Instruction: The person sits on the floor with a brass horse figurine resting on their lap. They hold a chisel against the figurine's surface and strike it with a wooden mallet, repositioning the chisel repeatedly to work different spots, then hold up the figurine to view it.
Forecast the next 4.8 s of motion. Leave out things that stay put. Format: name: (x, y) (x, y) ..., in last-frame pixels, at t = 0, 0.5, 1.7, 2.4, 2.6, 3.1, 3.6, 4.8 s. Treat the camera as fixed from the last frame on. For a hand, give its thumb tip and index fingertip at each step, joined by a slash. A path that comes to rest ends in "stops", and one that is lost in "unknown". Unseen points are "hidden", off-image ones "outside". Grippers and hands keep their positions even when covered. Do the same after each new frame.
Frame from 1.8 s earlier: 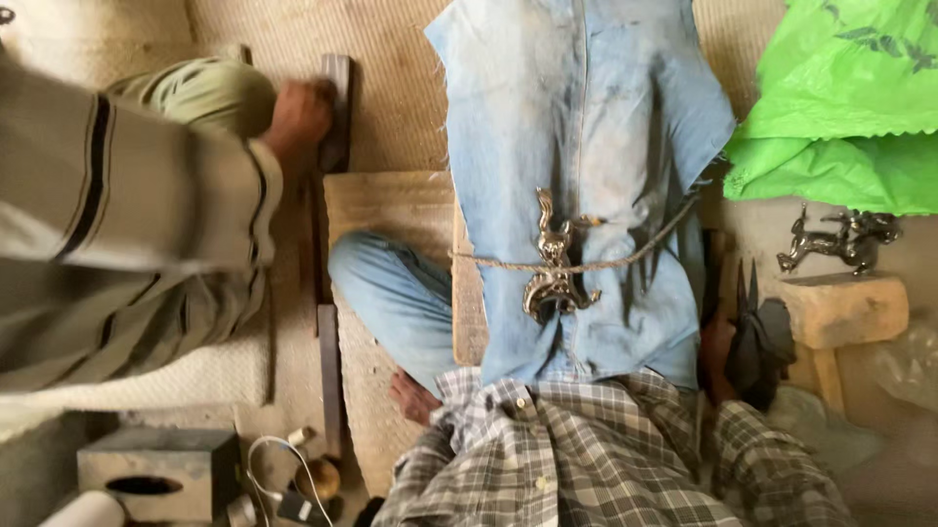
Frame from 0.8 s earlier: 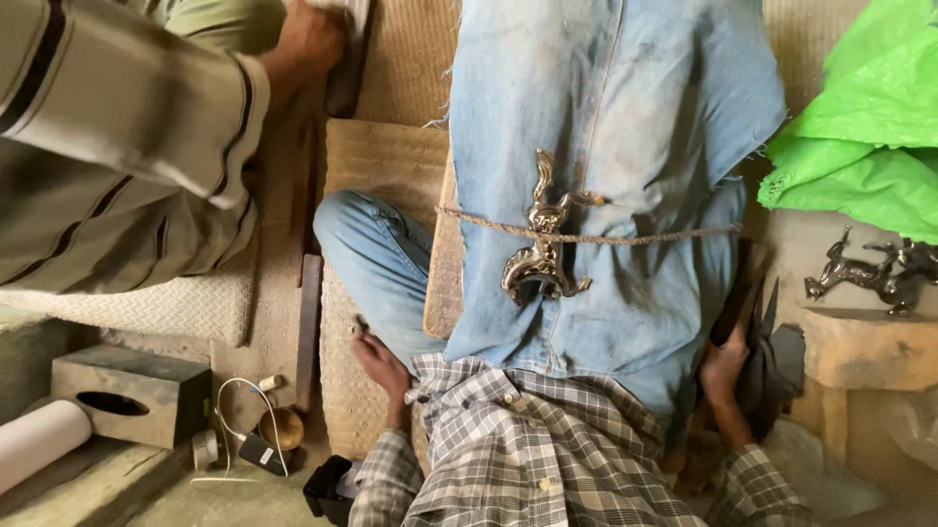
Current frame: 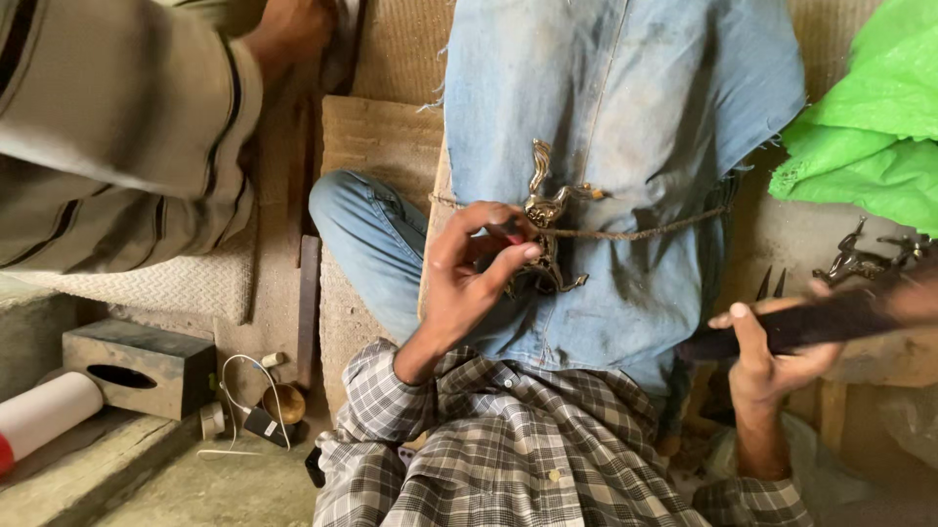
red-banded metal chisel: (511, 236) (536, 240) (548, 240) (551, 240) (552, 239) (554, 239) (553, 236) (581, 280)
dark wooden bar mallet: (821, 321) (787, 235) (667, 202) (677, 204) (675, 205) (686, 191) (718, 167) (782, 389)
left hand: (531, 250)/(510, 215) (547, 247)/(531, 205) (553, 256)/(547, 217) (558, 255)/(557, 205) (560, 256)/(558, 208) (560, 256)/(557, 206) (559, 254)/(555, 205) (570, 292)/(628, 277)
right hand: (741, 308)/(802, 288) (715, 292)/(757, 270) (770, 254)/(714, 172) (774, 260)/(727, 169) (774, 258)/(728, 159) (802, 258)/(728, 170) (794, 250)/(743, 157) (673, 373)/(737, 363)

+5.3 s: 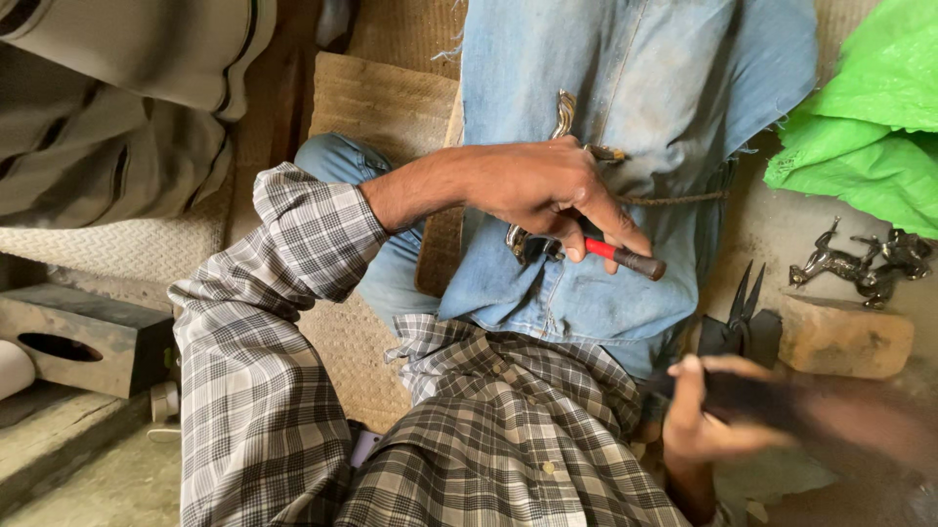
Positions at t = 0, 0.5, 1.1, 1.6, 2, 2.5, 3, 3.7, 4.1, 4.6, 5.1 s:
red-banded metal chisel: (605, 250) (605, 252) (604, 254) (602, 254) (609, 246) (602, 210) (607, 227) (610, 226) (609, 227) (604, 231) (599, 231)
dark wooden bar mallet: (806, 410) (707, 319) (722, 325) (707, 320) (831, 389) (762, 305) (786, 291) (745, 259) (764, 260) (771, 265) (821, 265)
left hand: (582, 260)/(652, 249) (579, 257)/(656, 256) (581, 265)/(653, 260) (581, 263)/(652, 261) (587, 263)/(660, 240) (597, 238)/(647, 185) (598, 248)/(655, 213) (596, 245)/(658, 205) (592, 247)/(662, 207) (569, 234)/(649, 212) (574, 237)/(647, 209)
right hand: (690, 365)/(787, 372) (683, 348)/(758, 335) (699, 352)/(762, 334) (709, 350)/(770, 330) (716, 356)/(837, 361) (703, 336)/(794, 319) (756, 327)/(844, 323) (759, 301)/(826, 257) (764, 303)/(829, 255) (775, 309)/(832, 264) (784, 310)/(847, 245)

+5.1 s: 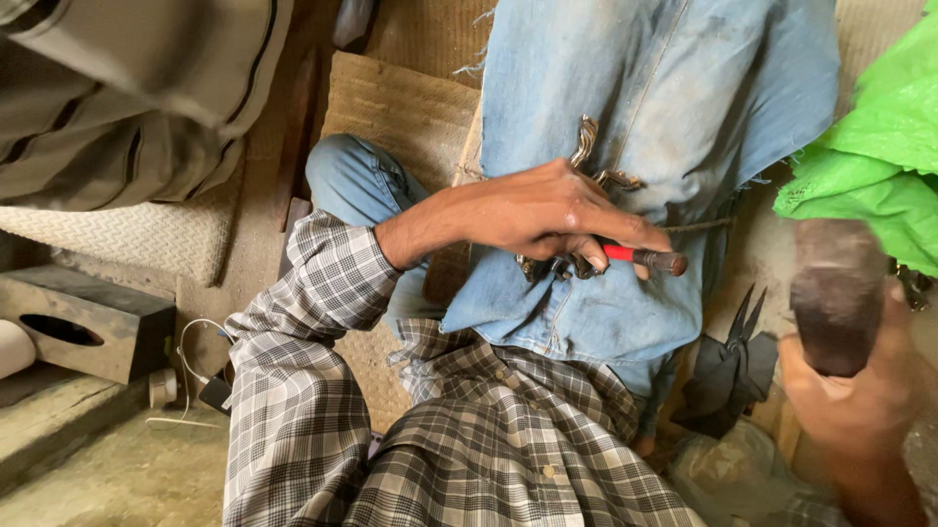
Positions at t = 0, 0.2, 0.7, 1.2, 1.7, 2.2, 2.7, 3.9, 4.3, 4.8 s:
red-banded metal chisel: (623, 253) (627, 229) (626, 241) (524, 176) (527, 178) (532, 178) (599, 216) (622, 229) stops
dark wooden bar mallet: (837, 297) (799, 288) (767, 267) (798, 271) (856, 299) (816, 317) (787, 289) (768, 258) (789, 256) (758, 262)
left hand: (597, 257)/(672, 237) (614, 253)/(665, 210) (607, 249)/(675, 219) (521, 190)/(549, 144) (510, 181)/(532, 153) (526, 189)/(550, 154) (598, 236)/(620, 184) (604, 238)/(659, 207) (609, 241)/(660, 209) (613, 242)/(667, 207)
right hand: (797, 337)/(865, 280) (796, 323)/(851, 283) (784, 327)/(846, 284) (728, 306)/(795, 272) (735, 295)/(820, 286) (718, 302)/(790, 299) (706, 333)/(792, 295) (775, 325)/(830, 266) (787, 324)/(847, 256) (804, 328)/(839, 253)

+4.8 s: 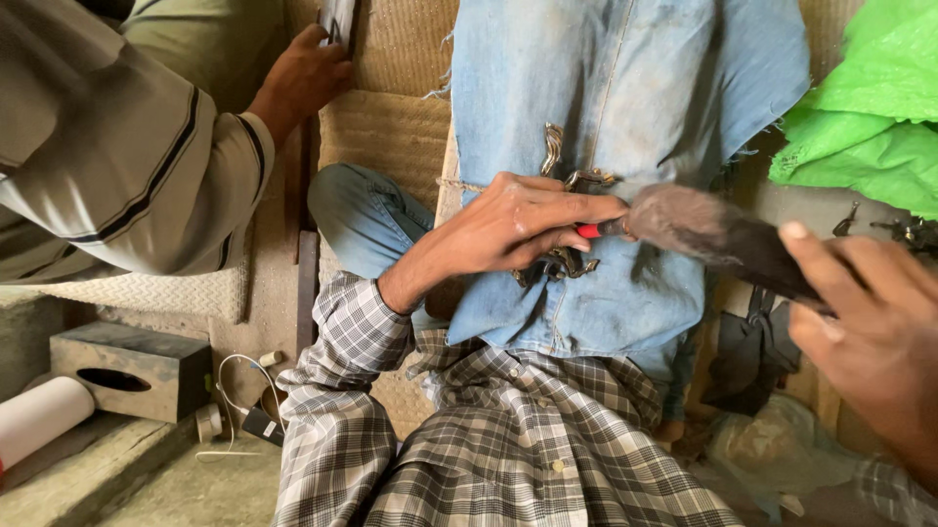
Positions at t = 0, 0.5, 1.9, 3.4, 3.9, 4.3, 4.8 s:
red-banded metal chisel: (591, 230) (594, 228) (583, 203) (585, 207) (588, 205) (577, 188) (586, 188)
dark wooden bar mallet: (730, 242) (812, 232) (851, 162) (754, 188) (773, 190) (764, 178) (912, 138)
left hand: (583, 243)/(625, 205) (587, 243)/(627, 201) (581, 218)/(594, 162) (581, 225)/(598, 171) (579, 223)/(603, 168) (579, 207)/(594, 154) (586, 207)/(602, 148)
right hand: (785, 300)/(803, 224) (803, 300)/(835, 230) (796, 247)/(829, 170) (822, 258)/(814, 166) (835, 260)/(837, 170) (834, 248)/(824, 210) (831, 223)/(850, 231)

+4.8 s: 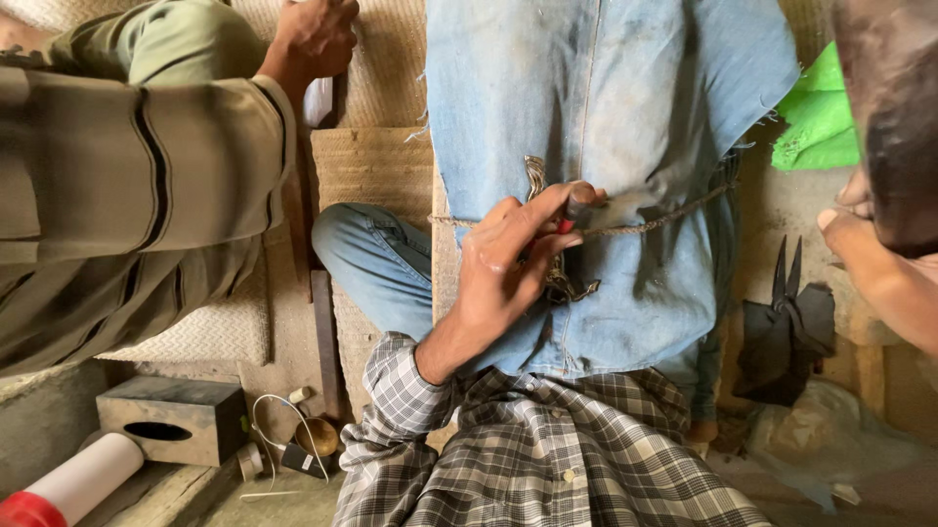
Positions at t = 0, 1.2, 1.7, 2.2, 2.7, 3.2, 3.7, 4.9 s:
red-banded metal chisel: (567, 222) (460, 225) (436, 256) (530, 222) (536, 224) stops
dark wooden bar mallet: (894, 124) (601, 181) (650, 215) (821, 198) (669, 189) (653, 133) (650, 138) (670, 172)
twisted rope: (604, 231) (604, 231) (569, 283) (585, 272) stops
left hand: (571, 238)/(576, 186) (449, 245)/(459, 197) (443, 265)/(436, 236) (545, 234)/(517, 198) (548, 237)/(519, 193) (547, 237)/(526, 201) (552, 231)/(527, 196) (555, 229)/(540, 195)
right hand: (825, 216)/(846, 222) (625, 268)/(635, 186) (642, 314)/(649, 244) (735, 339)/(766, 224) (767, 244)/(729, 159) (756, 200)/(692, 126) (783, 203)/(681, 137) (809, 204)/(726, 118)

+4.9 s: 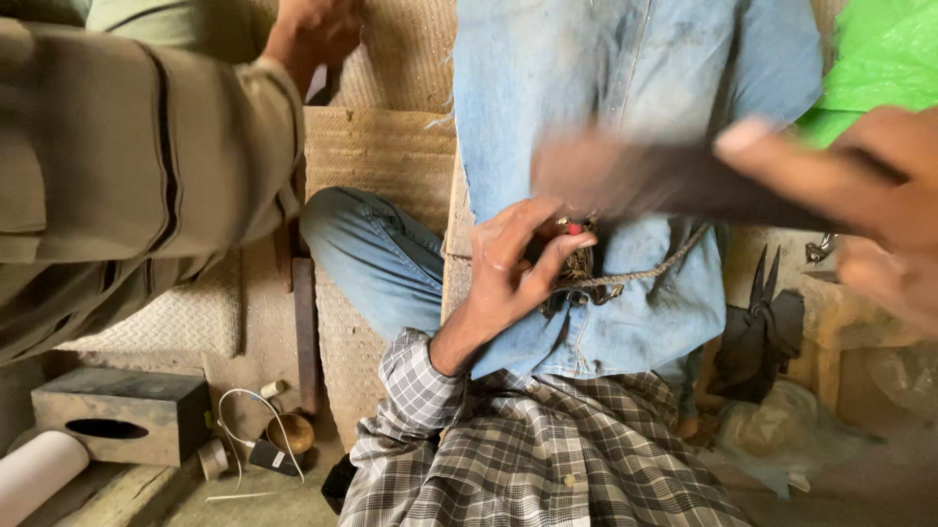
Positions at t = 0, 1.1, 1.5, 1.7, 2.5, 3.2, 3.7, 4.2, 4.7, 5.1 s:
red-banded metal chisel: (575, 227) (539, 228) hidden hidden hidden hidden hidden hidden hidden (480, 209)
dark wooden bar mallet: (703, 183) (688, 194) (667, 216) (658, 238) (660, 264) (679, 244) (676, 223) (687, 243) (680, 241) (690, 216)
left hand: (586, 235)/(576, 199) (554, 238)/(513, 202) (540, 246)/(524, 229) (531, 258)/(498, 218) (536, 264)/(524, 223) (526, 270)/(512, 232) (537, 269)/(527, 244) (547, 278)/(541, 249) (547, 268)/(526, 239) (509, 215)/(448, 189)
right hand: (837, 225)/(777, 134) (832, 221)/(740, 167) (823, 222)/(707, 201) (779, 220)/(684, 220) (806, 258)/(701, 226) (805, 236)/(698, 217) (818, 254)/(700, 203) (827, 250)/(721, 204) (838, 246)/(720, 199) (813, 247)/(756, 170)

